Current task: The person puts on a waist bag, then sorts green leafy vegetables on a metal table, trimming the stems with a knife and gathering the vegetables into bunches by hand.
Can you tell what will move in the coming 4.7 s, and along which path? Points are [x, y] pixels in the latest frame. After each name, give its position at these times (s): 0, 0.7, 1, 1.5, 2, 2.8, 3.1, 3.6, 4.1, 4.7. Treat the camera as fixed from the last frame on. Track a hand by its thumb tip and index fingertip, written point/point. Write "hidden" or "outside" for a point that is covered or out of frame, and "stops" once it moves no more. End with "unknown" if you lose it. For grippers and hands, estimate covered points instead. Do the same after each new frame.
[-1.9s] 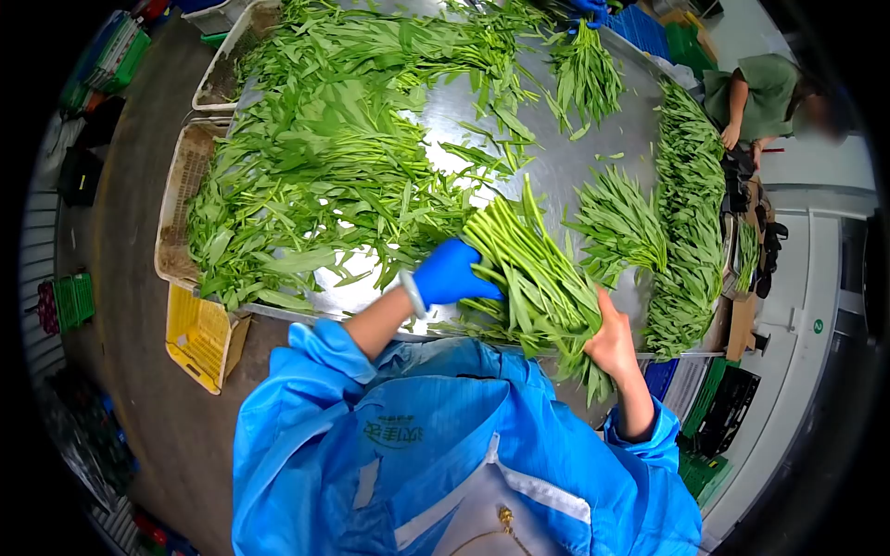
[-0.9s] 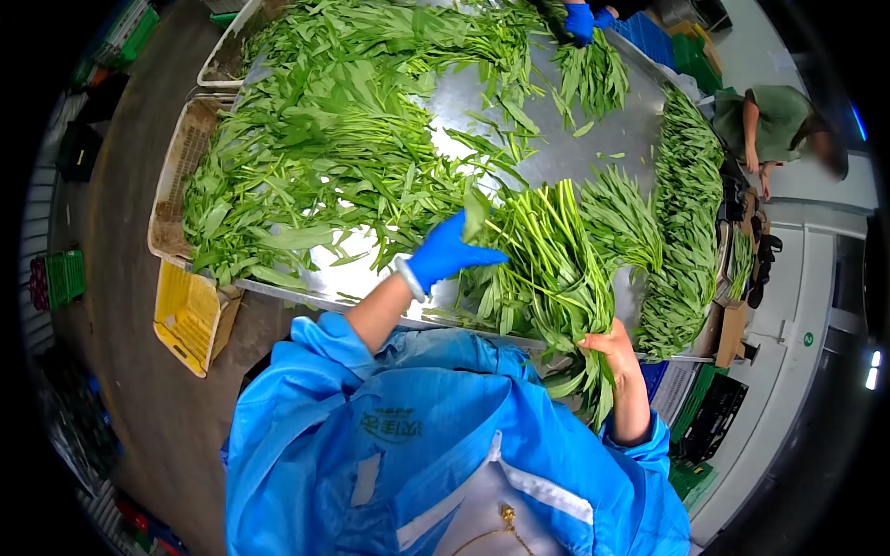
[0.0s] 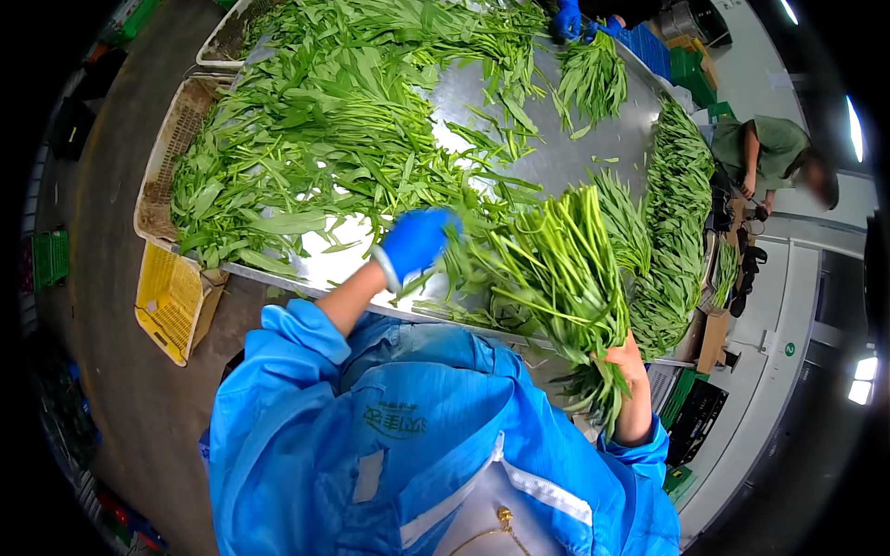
large bunch of long-stemmed leafy greens: [570, 285] [569, 283] [567, 284] [534, 303] [529, 305] [527, 294] [535, 304] [543, 305] [540, 308] [532, 302]
left hand: [443, 234]/[453, 230] [503, 254]/[506, 253] [506, 289]/[516, 249] [466, 242]/[481, 234] [481, 291]/[491, 269] [459, 240]/[467, 216] [364, 191]/[365, 169] [376, 197]/[376, 180] [473, 250]/[480, 234] [446, 253]/[456, 219]
right hand: [596, 354]/[597, 316] [595, 352]/[593, 314] [589, 357]/[591, 316] [572, 365]/[577, 312] [571, 359]/[575, 312] [579, 353]/[574, 307] [593, 358]/[589, 309] [594, 345]/[577, 308] [585, 336]/[564, 304] [589, 336]/[565, 308]

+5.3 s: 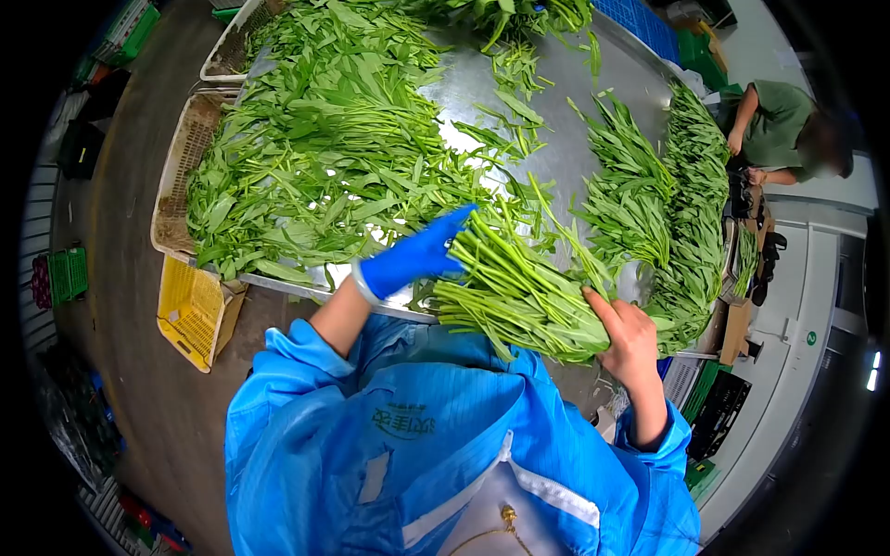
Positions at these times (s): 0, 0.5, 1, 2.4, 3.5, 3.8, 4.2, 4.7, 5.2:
large bunch of long-stemmed leafy greens: [535, 292] [545, 284] [541, 283] [544, 275] [545, 286] [547, 291] [538, 289] [537, 294] [546, 299]
left hand: [464, 261]/[474, 212] [454, 242]/[465, 235] [413, 199]/[417, 189] [415, 189]/[418, 207] [495, 250]/[507, 238] [426, 166]/[439, 173] [436, 176]/[446, 178] [453, 216]/[461, 215] [448, 211]/[454, 196]
right hand: [602, 340]/[590, 290] [601, 334]/[603, 283] [588, 335]/[594, 284] [578, 339]/[579, 294] [587, 347]/[579, 301] [584, 347]/[580, 309] [572, 353]/[566, 315] [562, 355]/[559, 314] [571, 354]/[561, 315]

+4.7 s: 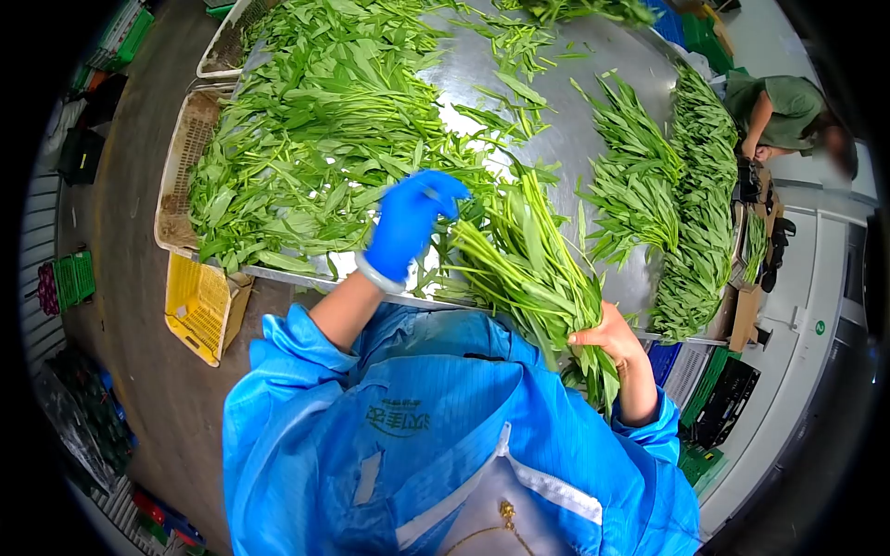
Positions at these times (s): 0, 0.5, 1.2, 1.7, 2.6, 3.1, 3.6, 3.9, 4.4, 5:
large bunch of long-stemmed leafy greens: [542, 278] [552, 284] [563, 272] [567, 278] [523, 234] [489, 201] [465, 272] [487, 299] [659, 227] [556, 212]
left hand: [452, 199]/[460, 197] [448, 194]/[454, 179] [475, 258]/[486, 247] [487, 259]/[486, 237] [467, 210]/[510, 198] [482, 173]/[503, 151] [501, 255]/[510, 242] [532, 290]/[534, 259] [570, 294]/[563, 295] [531, 261]/[536, 267]
right hand: [569, 342]/[566, 299] [578, 341]/[568, 300] [579, 340]/[570, 300] [583, 337]/[575, 296] [540, 295]/[552, 247] [492, 306]/[526, 234] [558, 269]/[538, 246] [558, 275]/[554, 255] [626, 296]/[614, 268] [535, 277]/[534, 294]

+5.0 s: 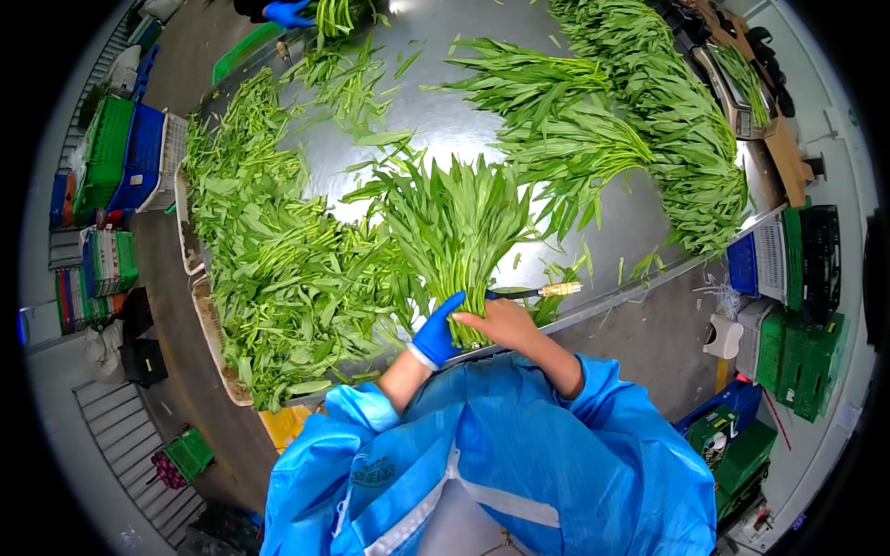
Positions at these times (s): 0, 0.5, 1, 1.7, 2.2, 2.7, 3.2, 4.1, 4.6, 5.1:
large bunch of long-stemmed leafy greens: [456, 239] [455, 242] [451, 242] [453, 235] [447, 224] [458, 240] [464, 235] [451, 252] [447, 249] [499, 166]
left hand: [459, 300]/[476, 298] [468, 303]/[484, 298] [467, 289]/[488, 285] [475, 294]/[484, 290] [467, 303]/[474, 284] [463, 303]/[465, 291] [443, 320]/[449, 300] [447, 306]/[458, 301] [411, 313]/[419, 303] [373, 280]/[378, 269]
right hand: [457, 321]/[485, 327] [472, 284]/[487, 277] [496, 291]/[499, 280] [500, 338]/[493, 333] [474, 312]/[476, 295] [469, 312]/[467, 307] [481, 308]/[479, 303] [452, 319]/[450, 306] [474, 316]/[469, 298] [489, 271]/[489, 247]

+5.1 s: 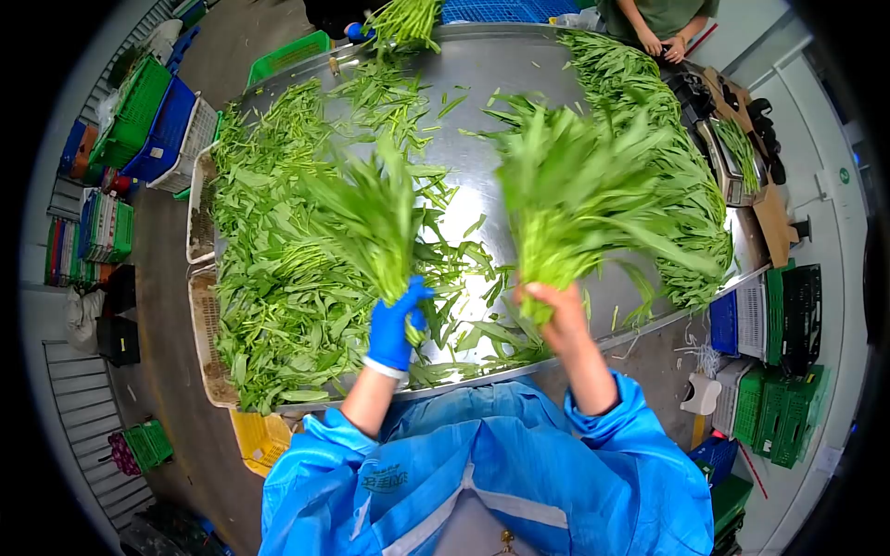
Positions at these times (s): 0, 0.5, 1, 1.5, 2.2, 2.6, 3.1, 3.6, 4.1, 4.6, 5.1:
large bunch of long-stemmed leafy greens: [535, 208] [476, 279] [502, 303] [599, 235] stops
heap of loose leaf scraps: hidden hidden hidden [456, 315] [450, 298] [381, 306] [326, 351] [237, 356] [221, 347] stops
left hand: [417, 288]/[418, 281] [471, 336]/[471, 324] [522, 363]/[520, 360] [562, 338]/[561, 331] [509, 273]/[503, 259] [466, 279]/[445, 248] [404, 342]/[406, 312] [263, 371]/[266, 345] [298, 269]/[294, 242] [303, 273]/[308, 249] [289, 273]/[292, 239]
right hand: [528, 289]/[527, 271] [469, 352]/[466, 329] [519, 380]/[510, 342] [663, 267]/[640, 256] [717, 227]/[717, 210] [739, 346]/[742, 331] [702, 427]/[699, 423] [453, 342]/[431, 334] [364, 281]/[349, 260] [373, 292]/[363, 278] [312, 286]/[315, 276]

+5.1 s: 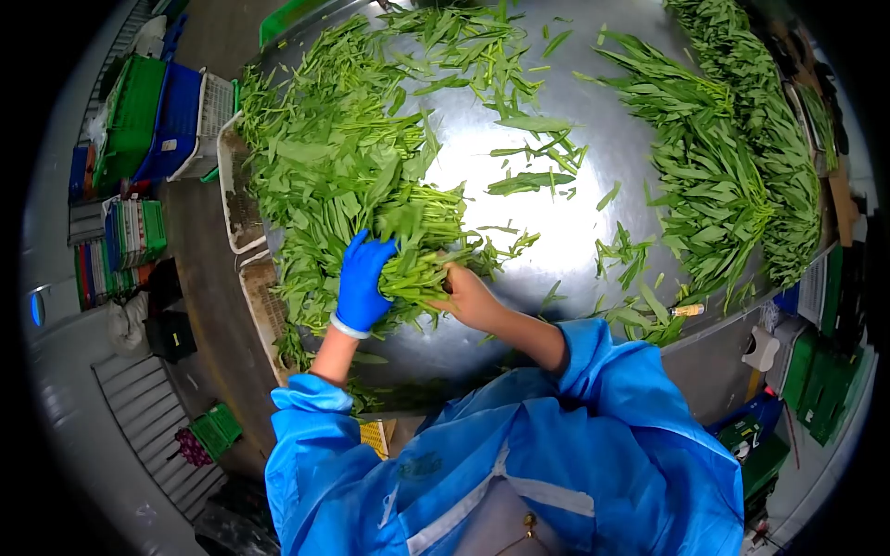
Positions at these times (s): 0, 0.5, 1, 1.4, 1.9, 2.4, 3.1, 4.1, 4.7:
small curved knife with pale handle: [683, 311] [683, 311] [683, 311] [683, 311] [683, 311] [683, 311] [655, 308] [555, 342] [621, 310]
smaller bunch of leafy greens: [389, 264] [371, 265] [350, 253] [371, 265] [225, 334] [324, 365] [541, 364] [549, 401] [547, 357]
left hand: [398, 286]/[398, 244] [368, 279]/[355, 252] [353, 274]/[335, 239] [370, 277]/[353, 251] [160, 408]/[142, 380] [220, 381]/[208, 336] [555, 342]/[555, 321] [577, 391]/[580, 360] [500, 379]/[496, 337]
right hand: [434, 298]/[434, 283] [440, 235]/[413, 215] [388, 272]/[392, 255] [405, 261]/[383, 222] [398, 260]/[382, 212] [623, 348]/[620, 330] [678, 340]/[678, 326] [592, 361]/[593, 352] [646, 328]/[636, 310]

